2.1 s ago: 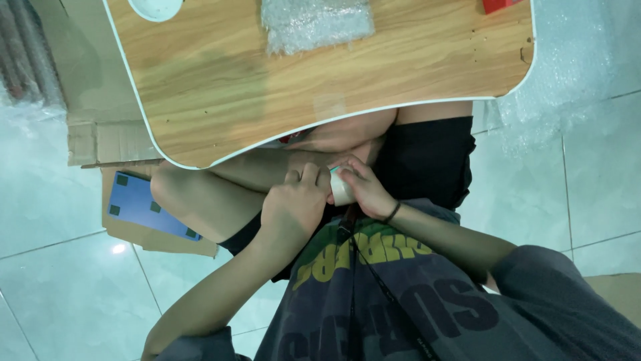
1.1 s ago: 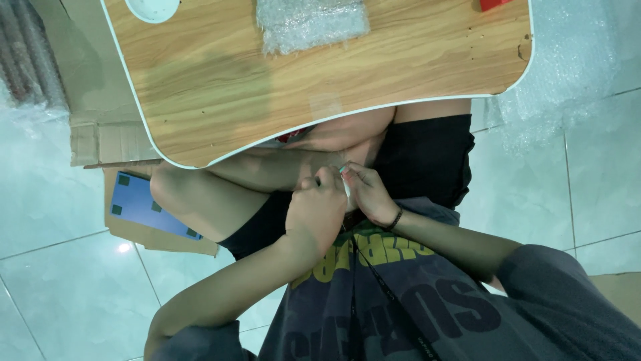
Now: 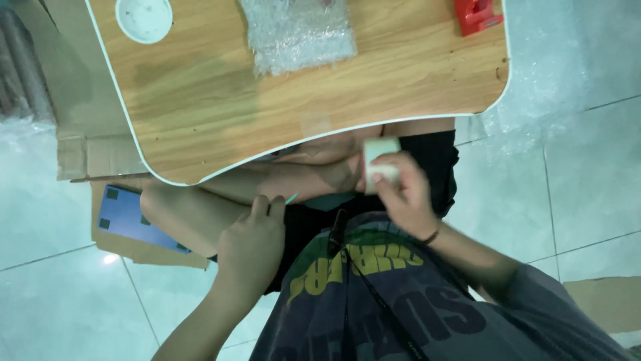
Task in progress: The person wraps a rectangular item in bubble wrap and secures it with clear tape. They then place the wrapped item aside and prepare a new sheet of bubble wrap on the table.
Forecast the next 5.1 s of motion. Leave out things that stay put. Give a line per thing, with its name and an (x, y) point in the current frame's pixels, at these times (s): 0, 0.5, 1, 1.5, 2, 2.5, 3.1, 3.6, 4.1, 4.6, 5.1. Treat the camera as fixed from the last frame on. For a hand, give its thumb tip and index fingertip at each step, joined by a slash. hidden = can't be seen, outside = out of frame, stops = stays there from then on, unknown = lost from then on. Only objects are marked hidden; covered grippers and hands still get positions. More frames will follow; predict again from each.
roll of clear packing tape: (381, 164) hidden hidden hidden hidden hidden hidden outside stops
green utility knife: (289, 200) (179, 55) (174, 82) stops
strip of clear tape: (319, 137) (319, 137) (319, 137) (320, 142) (327, 149) (324, 150) (326, 149) (319, 149) (301, 116) (302, 104) (312, 116)
left hand: (273, 218)/(274, 203) (182, 88)/(169, 65) (317, 159)/(289, 138) (331, 159)/(326, 152) (330, 174)/(328, 173) (319, 176)/(323, 177) (325, 184)/(324, 181) (317, 158)/(317, 156) (272, 121)/(308, 127) (266, 96)/(268, 77) (279, 114)/(272, 106)

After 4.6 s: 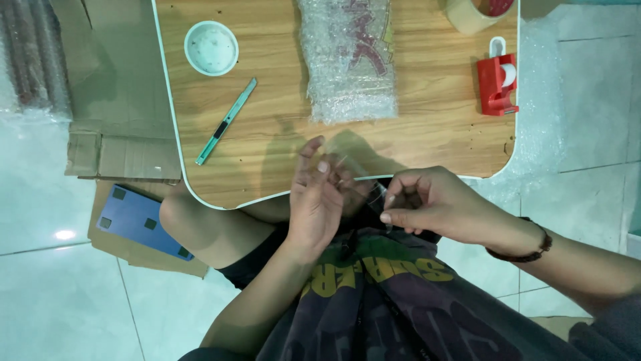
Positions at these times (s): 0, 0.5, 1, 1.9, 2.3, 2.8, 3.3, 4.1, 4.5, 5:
strip of clear tape: (359, 178) (361, 187) (367, 173) (364, 142) (368, 135) (359, 121) (360, 139) (359, 132) (354, 130) (355, 124)
left hand: (323, 163)/(319, 138) (334, 182)/(327, 173) (333, 177)/(329, 182) (323, 144)/(324, 146) (330, 127)/(328, 132) (316, 125)/(318, 131) (315, 132)/(321, 138) (316, 128)/(317, 137) (316, 125)/(312, 134) (320, 127)/(305, 123)
right hand: (388, 220)/(389, 214) (386, 205)/(388, 198) (392, 182)/(392, 172) (402, 138)/(403, 130) (410, 125)/(413, 125) (400, 116)/(403, 121) (402, 124)/(404, 125) (396, 118)/(402, 124) (390, 119)/(395, 125) (394, 117)/(401, 109)

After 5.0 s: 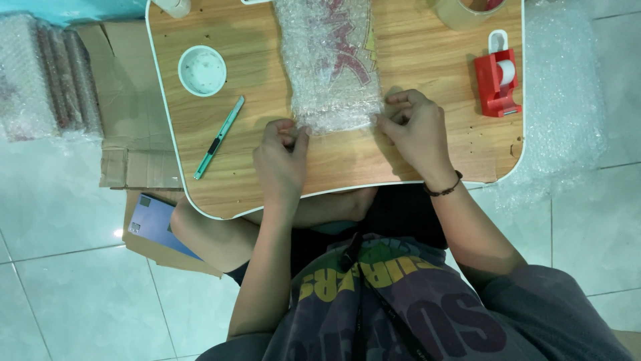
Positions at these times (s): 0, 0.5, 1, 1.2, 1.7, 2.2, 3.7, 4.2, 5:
bubble-wrapped cardboard package: (330, 55) (330, 55) (330, 55) (330, 55) (330, 55) (330, 55) (330, 55) (330, 55) (343, 70)
strip of clear tape: (342, 126) (344, 131) (344, 131) (344, 131) (343, 130) (342, 130) (341, 126) (343, 132) (343, 151)
left hand: (306, 132)/(294, 129) (306, 140)/(288, 131) (306, 139)/(300, 134) (304, 138)/(300, 133) (305, 138)/(304, 135) (305, 139)/(304, 137) (299, 136)/(300, 134) (301, 141)/(303, 141) (289, 77)/(322, 71)
right hand: (380, 117)/(387, 108) (384, 121)/(383, 114) (382, 122)/(383, 115) (381, 120)/(383, 115) (382, 122)/(381, 114) (381, 122)/(383, 120) (380, 117)/(381, 118) (382, 121)/(385, 117) (355, 69)/(371, 70)

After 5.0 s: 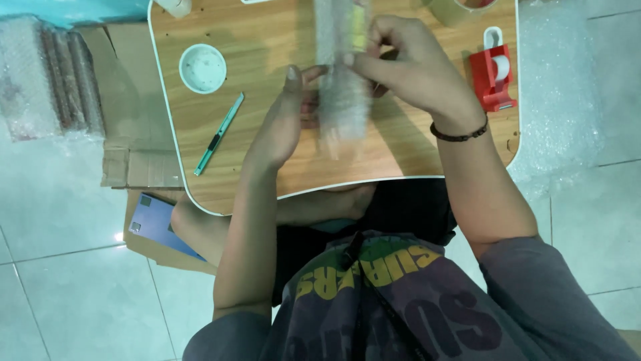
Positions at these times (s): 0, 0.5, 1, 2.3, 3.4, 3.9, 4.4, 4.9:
bubble-wrapped cardboard package: (343, 68) (334, 73) (343, 82) (342, 79) (339, 68) (341, 68) (341, 69) (341, 61)
strip of clear tape: (343, 148) (339, 164) (354, 164) (361, 145) (353, 125) (356, 122) (356, 127) (353, 116)
left hand: (290, 75)/(322, 70) (302, 114)/(283, 87) (310, 119)/(295, 90) (332, 153)/(337, 146) (323, 121)/(322, 117) (331, 127)/(326, 122) (327, 128)/(323, 118) (322, 114)/(320, 115)
right hand: (354, 67)/(370, 68) (406, 87)/(390, 79) (382, 152)/(399, 117) (384, 139)/(384, 135) (383, 113)/(385, 111) (382, 115)/(386, 112) (380, 126)/(387, 118) (379, 108)/(386, 105)

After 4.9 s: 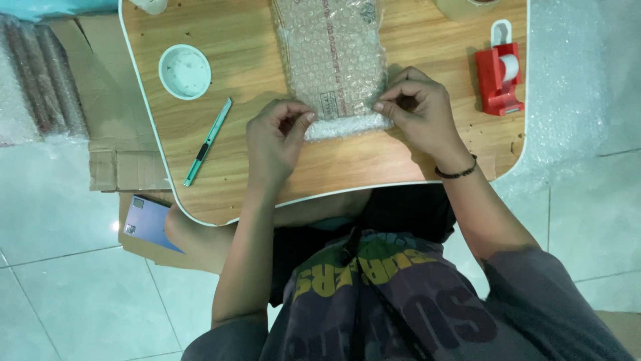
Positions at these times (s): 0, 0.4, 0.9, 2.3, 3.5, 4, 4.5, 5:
bubble-wrapped cardboard package: (333, 58) (333, 22) (337, 32) (335, 45) (329, 32) stops
left hand: (312, 116)/(310, 116) (313, 110)/(310, 104) (318, 103)/(314, 103) (325, 117)/(310, 118) (319, 109)/(301, 114) stops
right hand: (374, 109)/(380, 105) (378, 100)/(383, 95) (379, 94)/(384, 88) (373, 111)/(380, 104) (403, 72)/(393, 75) (372, 102)/(378, 94) (371, 95)/(379, 90) (369, 94)/(379, 90)

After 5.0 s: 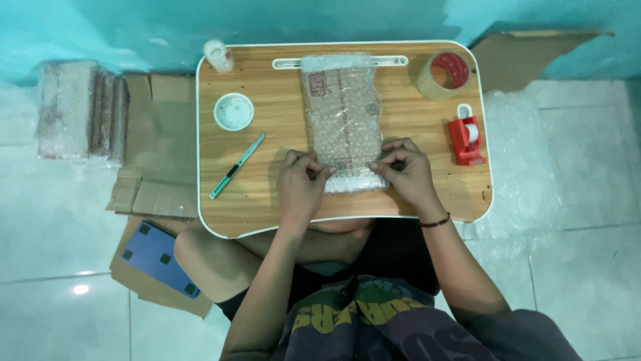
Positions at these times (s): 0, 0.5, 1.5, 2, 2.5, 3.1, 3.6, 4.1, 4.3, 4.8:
bubble-wrapped cardboard package: (344, 122) (345, 121) (351, 134) (345, 133) (345, 133) (345, 131) (366, 155) (325, 119) (339, 135) (348, 150)
left hand: (335, 170)/(320, 175) (332, 170)/(322, 174) (320, 162)/(318, 159) (303, 159)/(302, 158) (359, 198)/(365, 168) (360, 205)/(375, 170) (360, 225)/(366, 199) (283, 49)/(288, 31) (329, 63)/(337, 51) (358, 202)/(342, 161)
right hand: (371, 166)/(378, 164) (372, 168)/(379, 165) (395, 158)/(392, 129) (387, 160)/(384, 134) (386, 166)/(385, 144) (390, 166)/(386, 146) (410, 128)/(394, 114) (406, 153)/(409, 133) (388, 184)/(384, 164) (387, 192)/(384, 166)

